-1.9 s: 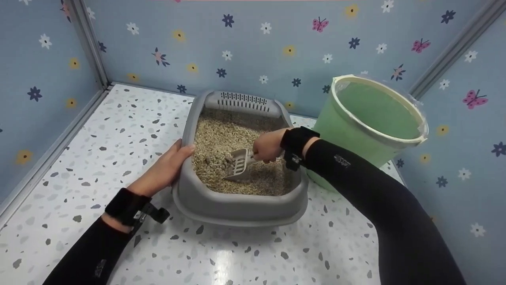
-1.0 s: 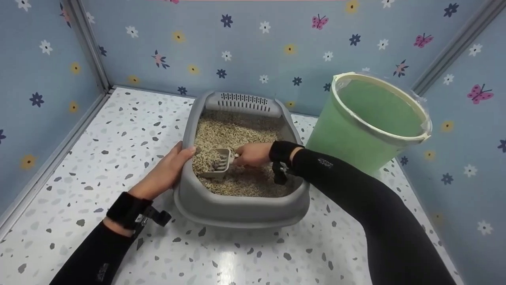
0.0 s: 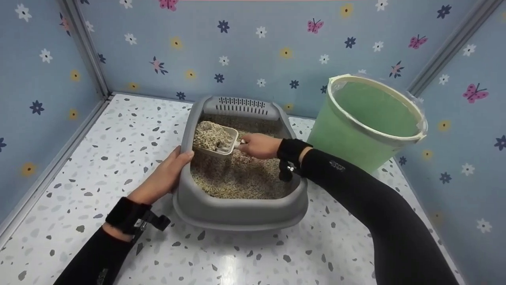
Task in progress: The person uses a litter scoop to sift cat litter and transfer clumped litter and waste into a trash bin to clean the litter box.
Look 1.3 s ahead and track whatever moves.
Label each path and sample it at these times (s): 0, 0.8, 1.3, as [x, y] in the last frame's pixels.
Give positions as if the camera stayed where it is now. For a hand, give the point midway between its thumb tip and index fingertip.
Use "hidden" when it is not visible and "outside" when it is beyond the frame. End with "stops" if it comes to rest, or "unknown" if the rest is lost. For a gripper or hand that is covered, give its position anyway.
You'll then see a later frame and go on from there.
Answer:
beige slotted litter scoop: [219, 140] [235, 114] [247, 116]
right hand: [236, 145] [252, 124] [266, 126]

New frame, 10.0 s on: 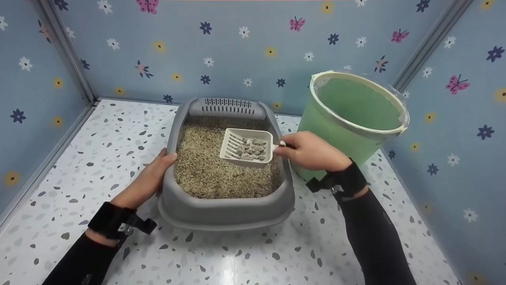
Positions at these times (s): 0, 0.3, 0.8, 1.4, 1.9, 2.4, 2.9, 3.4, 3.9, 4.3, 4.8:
beige slotted litter scoop: [250, 148] [263, 129] [301, 96] [357, 84] [355, 93] [355, 91] [357, 87] [297, 84] [242, 134] [234, 137] [224, 152]
gray litter clumps: [252, 150] [265, 131] [303, 97] [358, 87] [347, 104] hidden hidden hidden hidden hidden hidden
right hand: [275, 150] [290, 136] [328, 108] [371, 104] [376, 107] [384, 104] [382, 101] [318, 99] [263, 135] [254, 140] [241, 149]

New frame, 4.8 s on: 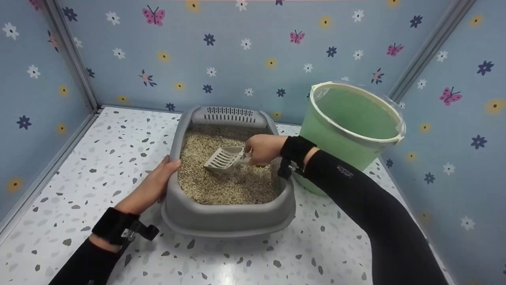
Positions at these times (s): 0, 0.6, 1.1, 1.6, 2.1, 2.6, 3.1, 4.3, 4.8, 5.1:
gray plastic litter box: [229, 173] [229, 173] [229, 173] [229, 173] [227, 173] [222, 172] [221, 173] [208, 171] stops
beige slotted litter scoop: [227, 159] [240, 167] stops
left hand: [168, 152] [168, 152] [168, 152] [171, 156] [176, 168] [160, 164] [154, 172] [129, 150] [135, 163] [133, 150]
right hand: [243, 156] [254, 139] [283, 145] [281, 161] [279, 165] [278, 167] [276, 165] [273, 177] [284, 167] [283, 178]

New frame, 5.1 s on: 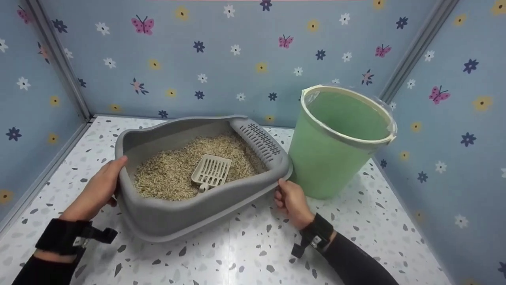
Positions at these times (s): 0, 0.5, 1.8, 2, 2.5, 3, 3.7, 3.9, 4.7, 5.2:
gray plastic litter box: [199, 175] [201, 174] [199, 165] [200, 165] [202, 163] [202, 164] [203, 163] [204, 162] [206, 161] [210, 162]
left hand: [122, 157] [127, 168] [120, 160] [117, 164] [116, 153] [125, 160] [125, 149] [135, 147] [152, 156] [154, 151]
right hand: [274, 181] [285, 172] [279, 185] [278, 175] [273, 182] [272, 176] [275, 178] [276, 179] [278, 172] [277, 184]

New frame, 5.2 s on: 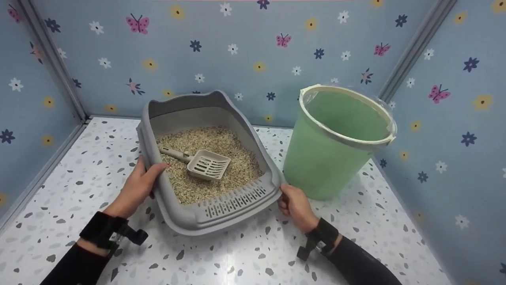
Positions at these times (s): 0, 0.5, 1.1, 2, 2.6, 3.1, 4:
right hand: [275, 185] [272, 176] [265, 169] [268, 183] [266, 180] [266, 176] unknown

